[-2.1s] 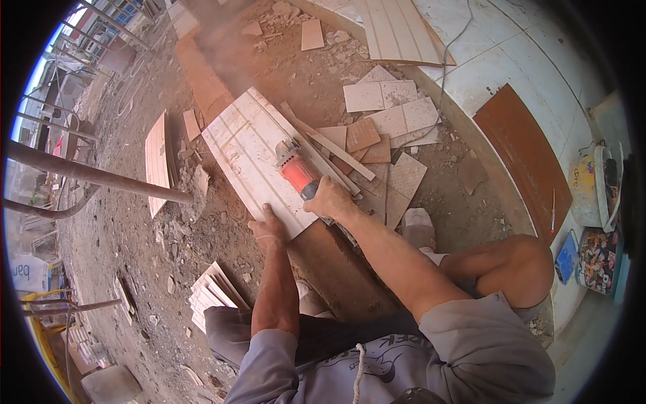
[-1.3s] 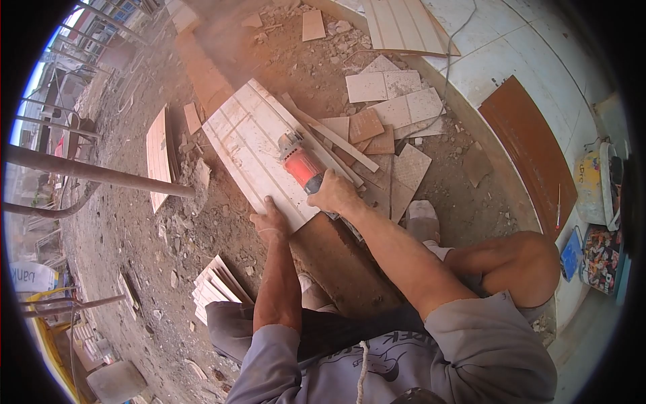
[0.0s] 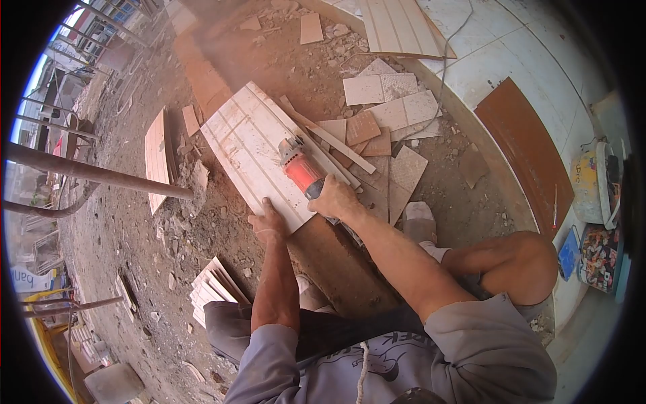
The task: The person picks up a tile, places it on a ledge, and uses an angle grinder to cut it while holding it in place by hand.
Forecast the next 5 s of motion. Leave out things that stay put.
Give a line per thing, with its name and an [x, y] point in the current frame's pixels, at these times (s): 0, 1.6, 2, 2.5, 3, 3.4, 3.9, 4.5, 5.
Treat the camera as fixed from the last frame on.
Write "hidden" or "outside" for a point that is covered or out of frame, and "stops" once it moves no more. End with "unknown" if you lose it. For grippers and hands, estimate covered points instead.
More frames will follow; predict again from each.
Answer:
orange angle grinder: [302, 170] [308, 177] [308, 177] [309, 178] [310, 180] [312, 181] [313, 183] stops

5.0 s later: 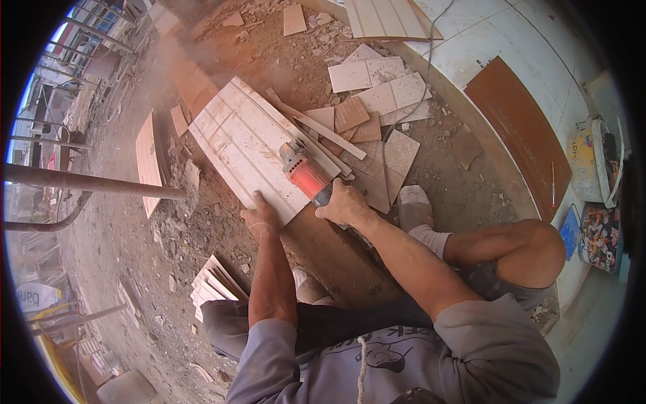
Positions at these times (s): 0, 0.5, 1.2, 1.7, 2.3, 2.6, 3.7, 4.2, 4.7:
orange angle grinder: [306, 176] [308, 176] [310, 179] [312, 181] [314, 183] [316, 184] [320, 189] stops

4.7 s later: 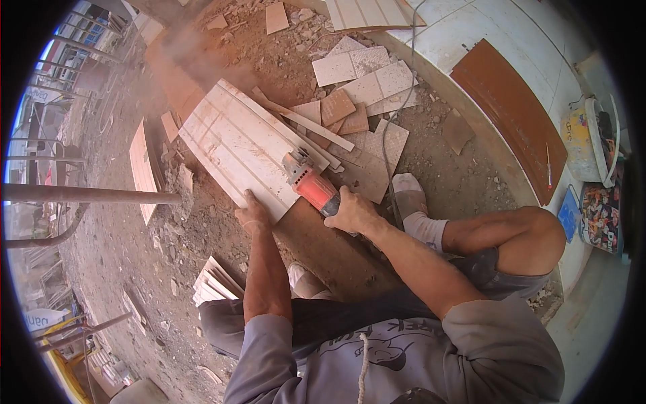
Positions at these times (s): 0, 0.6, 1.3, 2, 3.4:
orange angle grinder: [312, 185] [314, 187] [317, 189] [319, 191] [323, 194]

